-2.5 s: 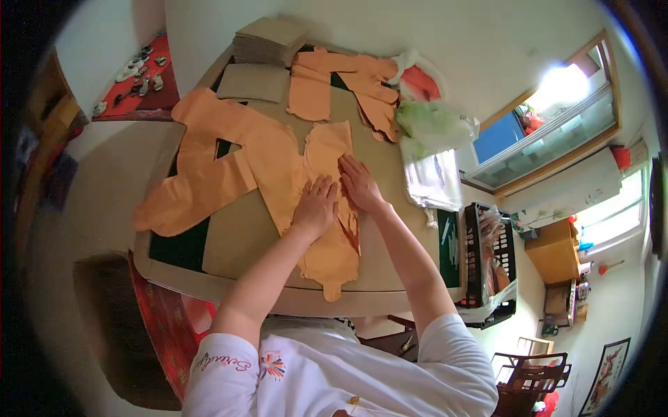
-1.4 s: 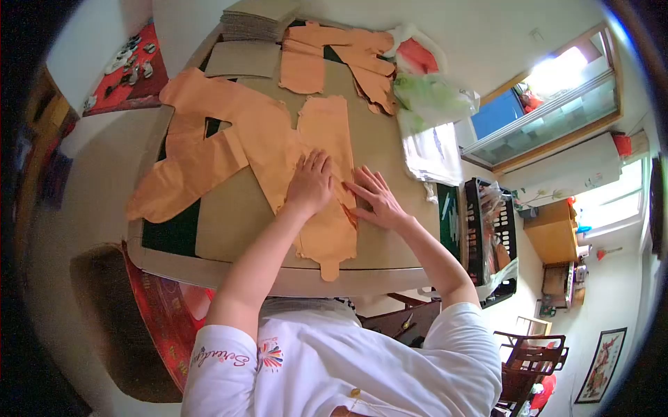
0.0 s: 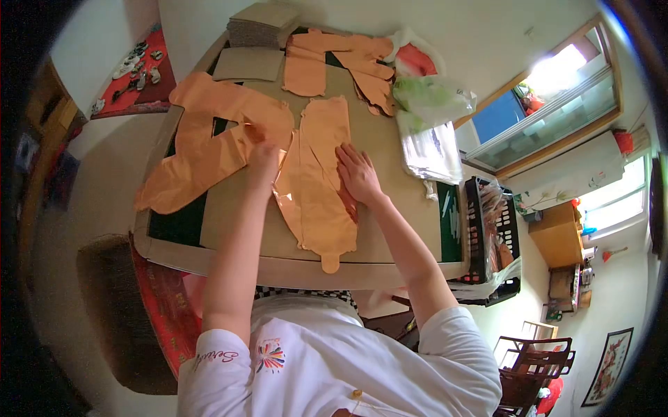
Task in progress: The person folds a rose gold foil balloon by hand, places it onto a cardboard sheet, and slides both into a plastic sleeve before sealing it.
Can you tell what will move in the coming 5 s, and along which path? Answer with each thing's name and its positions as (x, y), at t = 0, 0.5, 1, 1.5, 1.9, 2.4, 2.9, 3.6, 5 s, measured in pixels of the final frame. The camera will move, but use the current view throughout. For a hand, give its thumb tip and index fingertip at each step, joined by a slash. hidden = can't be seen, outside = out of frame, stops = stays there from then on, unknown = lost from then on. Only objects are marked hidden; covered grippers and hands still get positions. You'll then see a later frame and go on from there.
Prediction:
left hand: (280, 146)/(279, 146) (322, 152)/(322, 141) (324, 166)/(319, 146) (325, 167)/(320, 147) (324, 167)/(322, 148) (326, 167)/(320, 146) (324, 166)/(315, 146) (338, 210)/(339, 189) (325, 158)/(327, 140)

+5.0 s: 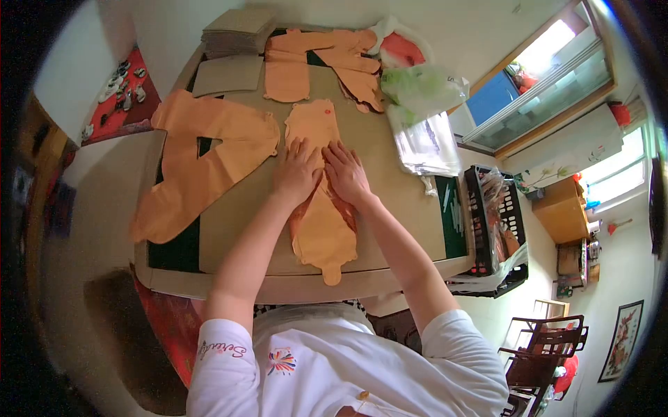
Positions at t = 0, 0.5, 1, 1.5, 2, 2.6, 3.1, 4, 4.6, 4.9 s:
left hand: (316, 166)/(315, 147) (316, 167)/(309, 146) (315, 262)/(321, 237) (339, 282)/(345, 259) (348, 282)/(356, 257) (299, 210)/(297, 186) (311, 186)/(301, 162) (299, 185)/(298, 164) (294, 246)/(296, 213) (289, 201)/(290, 181)

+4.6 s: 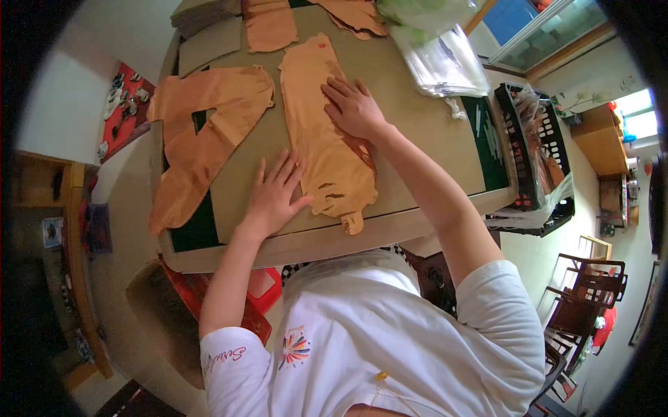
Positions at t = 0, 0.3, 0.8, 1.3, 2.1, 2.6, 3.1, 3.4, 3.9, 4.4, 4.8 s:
cardboard sheet: (210, 45) (210, 45) (210, 45) (210, 45) (210, 45) (210, 45) (209, 43) (203, 41) (211, 71) (225, 68) (252, 54)
left hand: (308, 198)/(303, 161) (294, 150)/(291, 129) (291, 110)/(286, 91) (309, 205)/(305, 171) (326, 132)/(318, 107) (327, 132)/(318, 104) (327, 133)/(316, 102) (322, 122)/(309, 96) (214, 102)/(208, 103) (217, 92)/(217, 80) (209, 89)/(218, 88)

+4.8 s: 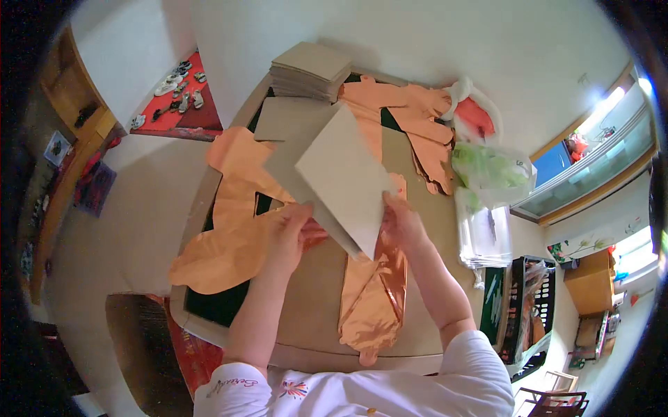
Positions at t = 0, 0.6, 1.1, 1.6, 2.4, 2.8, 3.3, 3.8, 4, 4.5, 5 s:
rose gold foil balloon: (374, 269) (374, 269) (374, 269) (374, 269) (372, 291) (373, 288) (370, 296) (369, 299) (370, 296) stops
cardboard sheet: (345, 177) (374, 269) (368, 283) stops
cardboard sheet: (295, 177) (295, 123) stops
left hand: (305, 209)/(312, 210) (287, 172)/(289, 171) (346, 287)/(347, 267) (364, 299)/(366, 276) (359, 299)/(359, 277) (357, 307)/(361, 282) (361, 305)/(366, 280) (353, 297)/(358, 271) (358, 302)/(363, 273) (357, 296)/(365, 278) (381, 262)/(374, 239)
right hand: (387, 191)/(381, 195) (416, 246)/(414, 251) (397, 279)/(406, 261) (393, 281)/(399, 263) (413, 289)/(410, 282) (403, 241)/(399, 229) (381, 300)/(382, 281) (386, 304)/(380, 297) (399, 245)/(398, 230) (381, 284)/(386, 263) (382, 283)/(386, 263)

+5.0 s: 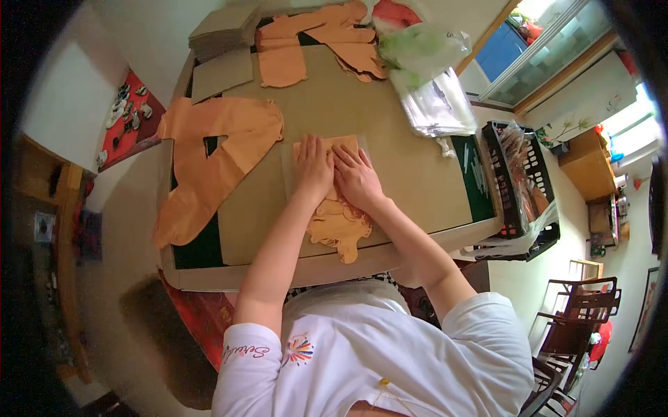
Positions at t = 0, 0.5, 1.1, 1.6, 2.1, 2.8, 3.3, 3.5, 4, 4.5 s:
rose gold foil balloon: (334, 191) (333, 191) (333, 190) (336, 188) (341, 172) (331, 150) stops
cardboard sheet: (329, 175) (329, 175) (329, 175) (338, 172) (363, 155) (364, 212) (341, 210) stops
left hand: (330, 152)/(317, 135) (314, 167)/(299, 145) (314, 169)/(297, 145) (315, 168)/(297, 145) (319, 152)/(299, 133) (355, 214)/(357, 195) (330, 233)/(333, 210) (297, 217)/(297, 199) (326, 188)/(327, 178) (337, 105)/(327, 113)
right hand: (336, 170)/(334, 150) (317, 158)/(315, 139) (348, 199)/(339, 178) (374, 152)/(375, 150) (373, 137)/(379, 135) (400, 176)/(398, 175) (357, 200)/(352, 181) stops

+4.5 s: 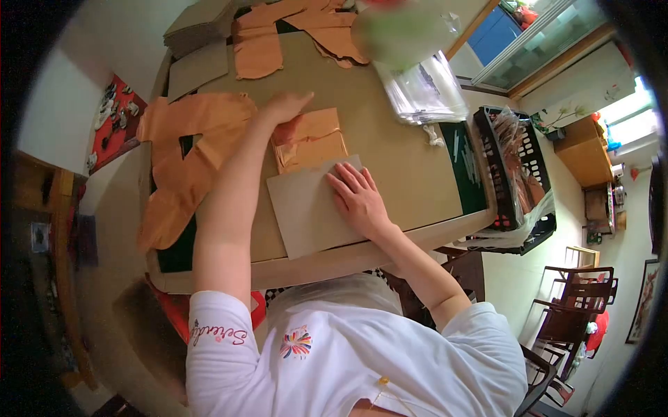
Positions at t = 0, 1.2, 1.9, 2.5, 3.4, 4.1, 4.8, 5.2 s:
rose gold foil balloon: (310, 141) (310, 141) (327, 193) (326, 200) (324, 201) (329, 197) (322, 199) (321, 198)
cardboard sheet: (318, 206) (318, 211) (325, 218) (330, 213) (325, 208) (330, 207) (323, 209) (322, 208)
left hand: (313, 95)/(304, 103) (295, 152)/(292, 153) (295, 196)/(299, 191) (290, 195)/(294, 184) (334, 206)/(321, 174) (332, 207)/(323, 174) (328, 205)/(314, 174) (314, 200)/(289, 173)
right hand: (338, 194)/(331, 173) (338, 201)/(333, 180) (339, 203)/(332, 185) (343, 179)/(337, 161) (345, 190)/(339, 165) (365, 163)/(364, 157) (324, 179)/(323, 158) (333, 190)/(338, 161)

